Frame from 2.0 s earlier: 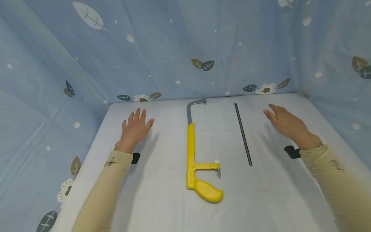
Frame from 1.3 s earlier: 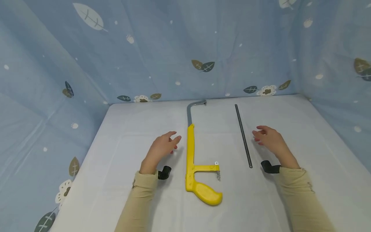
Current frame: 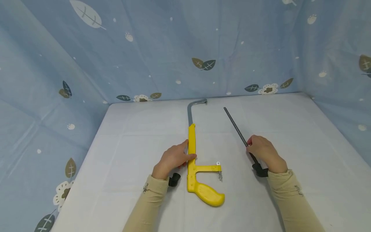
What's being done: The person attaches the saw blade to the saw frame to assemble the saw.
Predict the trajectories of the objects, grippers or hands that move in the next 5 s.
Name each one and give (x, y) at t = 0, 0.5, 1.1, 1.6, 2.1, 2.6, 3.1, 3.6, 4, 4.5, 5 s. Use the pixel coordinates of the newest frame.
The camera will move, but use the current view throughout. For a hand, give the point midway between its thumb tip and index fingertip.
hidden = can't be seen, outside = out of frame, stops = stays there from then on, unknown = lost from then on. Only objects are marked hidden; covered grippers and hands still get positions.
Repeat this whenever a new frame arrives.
dark metal saw blade: (241, 135) (239, 136) (237, 137) (233, 134) (221, 129) (217, 128) (215, 130) (215, 130) (215, 129) (214, 130) (213, 132)
right hand: (249, 149) (249, 150) (248, 151) (237, 143) (223, 137) (218, 134) (216, 135) (216, 135) (217, 135) (216, 136) (214, 139)

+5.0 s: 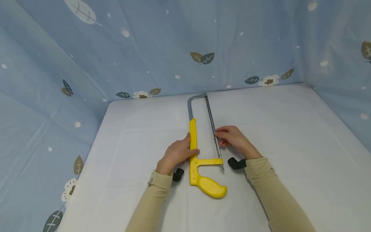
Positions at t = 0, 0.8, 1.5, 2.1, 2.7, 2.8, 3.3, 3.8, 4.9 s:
right hand: (214, 134) (214, 134) (216, 132) (217, 128) (217, 123) (217, 124) (218, 134) (221, 147) (220, 176)

